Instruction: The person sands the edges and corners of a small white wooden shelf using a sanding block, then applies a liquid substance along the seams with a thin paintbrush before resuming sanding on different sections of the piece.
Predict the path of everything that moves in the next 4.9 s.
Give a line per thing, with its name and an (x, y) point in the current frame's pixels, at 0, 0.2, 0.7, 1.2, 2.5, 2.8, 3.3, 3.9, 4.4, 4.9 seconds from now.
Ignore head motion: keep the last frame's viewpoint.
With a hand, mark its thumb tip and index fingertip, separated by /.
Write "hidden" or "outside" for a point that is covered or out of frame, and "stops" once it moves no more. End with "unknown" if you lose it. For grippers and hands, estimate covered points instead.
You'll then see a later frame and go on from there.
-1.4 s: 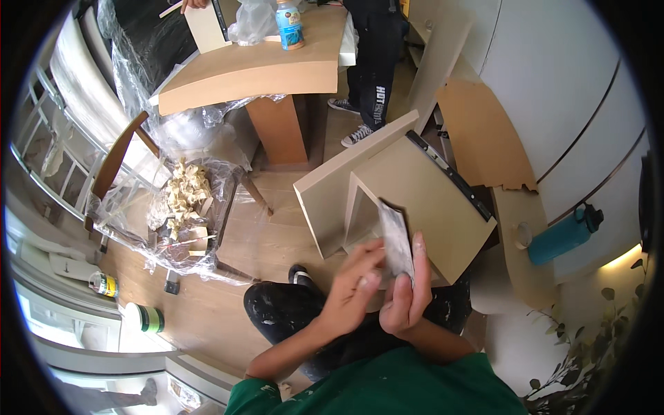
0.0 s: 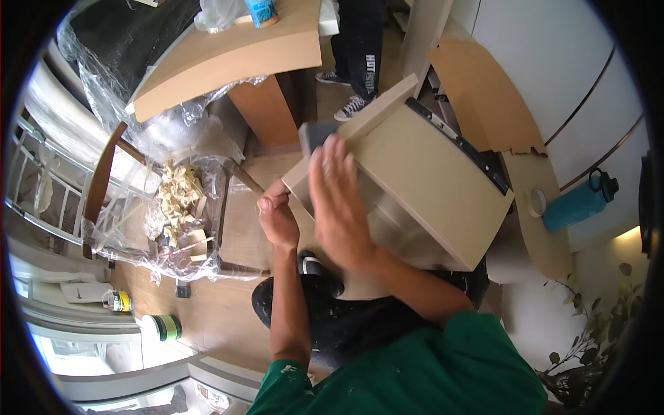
folded gray sandpaper: (321, 141) (332, 133) (342, 208) (388, 185) (410, 104) (434, 91) (522, 211) (506, 127) (506, 121) (522, 162)
off-white wooden drawer with black slide rail: (405, 187) (404, 180) (406, 183) (406, 183) (406, 183) (409, 185) (409, 179) (403, 154) (425, 157) (415, 160)
left hand: (258, 204)/(292, 174) (258, 205)/(293, 175) (229, 214)/(255, 171) (351, 212)/(349, 201) (323, 185)/(252, 155) (338, 177)/(296, 138) (322, 172)/(296, 154) (336, 179)/(319, 164) (382, 210)/(359, 180) (360, 79)/(361, 80)
right hand: (319, 202)/(310, 159) (322, 194)/(321, 148) (382, 268)/(356, 228) (472, 219)/(416, 190) (421, 126)/(384, 73) (438, 117)/(423, 49) (518, 208)/(523, 192) (496, 125)/(494, 114) (496, 120)/(494, 111) (512, 157)/(512, 146)

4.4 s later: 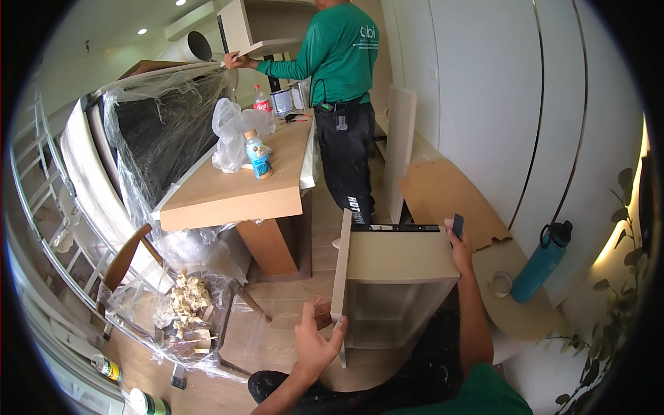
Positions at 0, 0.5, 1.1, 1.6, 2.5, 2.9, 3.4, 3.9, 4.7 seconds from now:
folded gray sandpaper: (458, 226) (472, 256) (476, 268) (442, 285) (385, 256) (295, 236) (260, 232) (293, 220) (443, 298)
off-white wooden drawer with black slide rail: (392, 276) (389, 280) (396, 291) (353, 313) (297, 329) (275, 338) (277, 331) (300, 326) (350, 335)
left hand: (340, 315)/(323, 296) (330, 224)/(334, 222) (346, 233)/(344, 231) (294, 257)/(292, 254) (187, 311)/(212, 312) (185, 362)/(182, 352) (242, 396)/(227, 383) (300, 391)/(270, 391) (371, 396)/(349, 404)
right hand: (448, 229)/(446, 221) (462, 256)/(462, 246) (460, 271)/(467, 261) (423, 288)/(433, 272) (370, 258)/(361, 258) (282, 243)/(276, 250) (254, 235)/(250, 250) (286, 228)/(294, 227) (451, 309)/(439, 284)

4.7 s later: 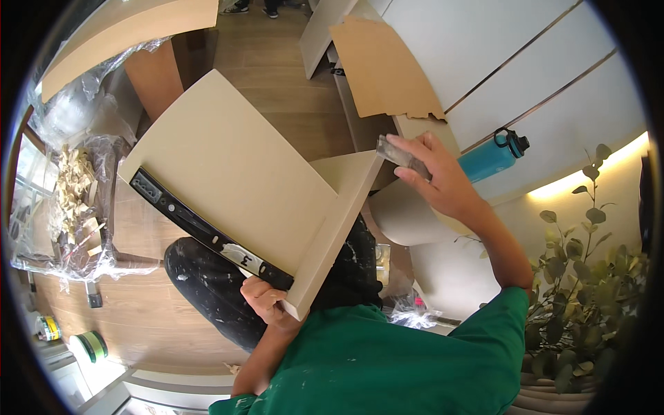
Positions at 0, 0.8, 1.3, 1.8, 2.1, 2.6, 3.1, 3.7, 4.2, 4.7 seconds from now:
folded gray sandpaper: (399, 156) (369, 183) (368, 175) (368, 168) (367, 164) (373, 158) (377, 155) hidden hidden hidden
left hand: (302, 279)/(280, 294) (318, 285)/(296, 295) (317, 287)/(297, 297) (314, 287)/(294, 297) (314, 284)/(292, 294) (313, 284)/(293, 293) (317, 283)/(295, 292) (314, 280)/(294, 289) (312, 279)/(290, 287) (307, 278)/(285, 289)
right hand: (407, 172)/(397, 136) (379, 221)/(359, 198) (386, 211)/(358, 196) (388, 203)/(360, 189) (387, 200)/(359, 183) (399, 177)/(373, 157) (401, 182)/(371, 164) (355, 258)/(336, 241) (362, 228)/(344, 215) (368, 201)/(348, 181)

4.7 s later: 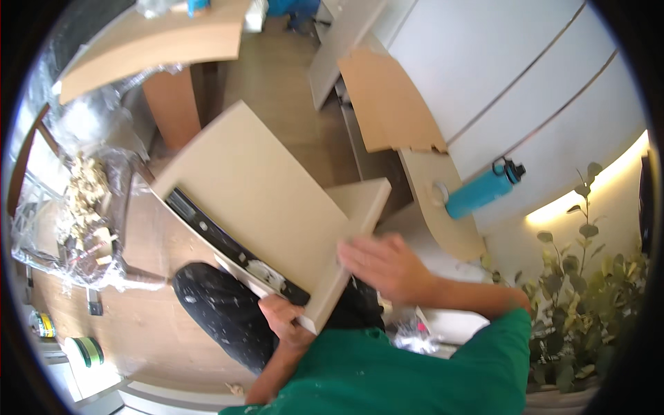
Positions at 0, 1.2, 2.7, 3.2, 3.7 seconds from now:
folded gray sandpaper: hidden (370, 179) (399, 155) (387, 133) (310, 132)
off-white wooden drawer with black slide rail: (270, 213) (263, 214) (262, 206) (252, 200) (240, 196)
left hand: (317, 301)/(297, 309) (304, 296)/(287, 309) (308, 289)/(287, 298) (300, 282)/(272, 294) (282, 310)/(247, 292)
right hand: (376, 230)/(358, 211) (388, 204)/(369, 181) (412, 170)/(399, 156) (398, 155)/(391, 128) (323, 152)/(313, 126)

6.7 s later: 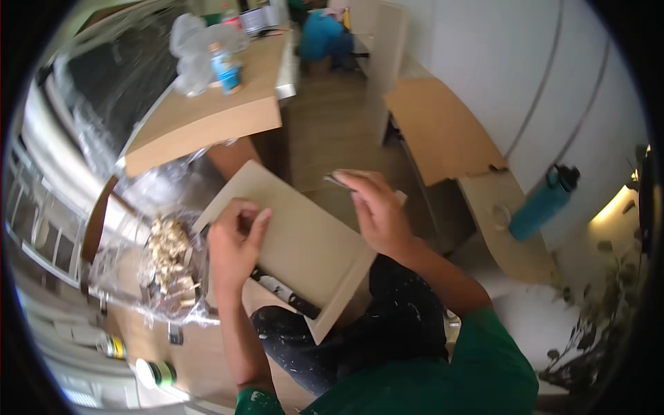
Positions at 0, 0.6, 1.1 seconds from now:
left hand: (272, 210)/(260, 209) (234, 75)/(217, 72) (256, 93)/(244, 82)
right hand: (362, 192)/(346, 174) (353, 190)/(337, 171) (348, 189)/(330, 168)

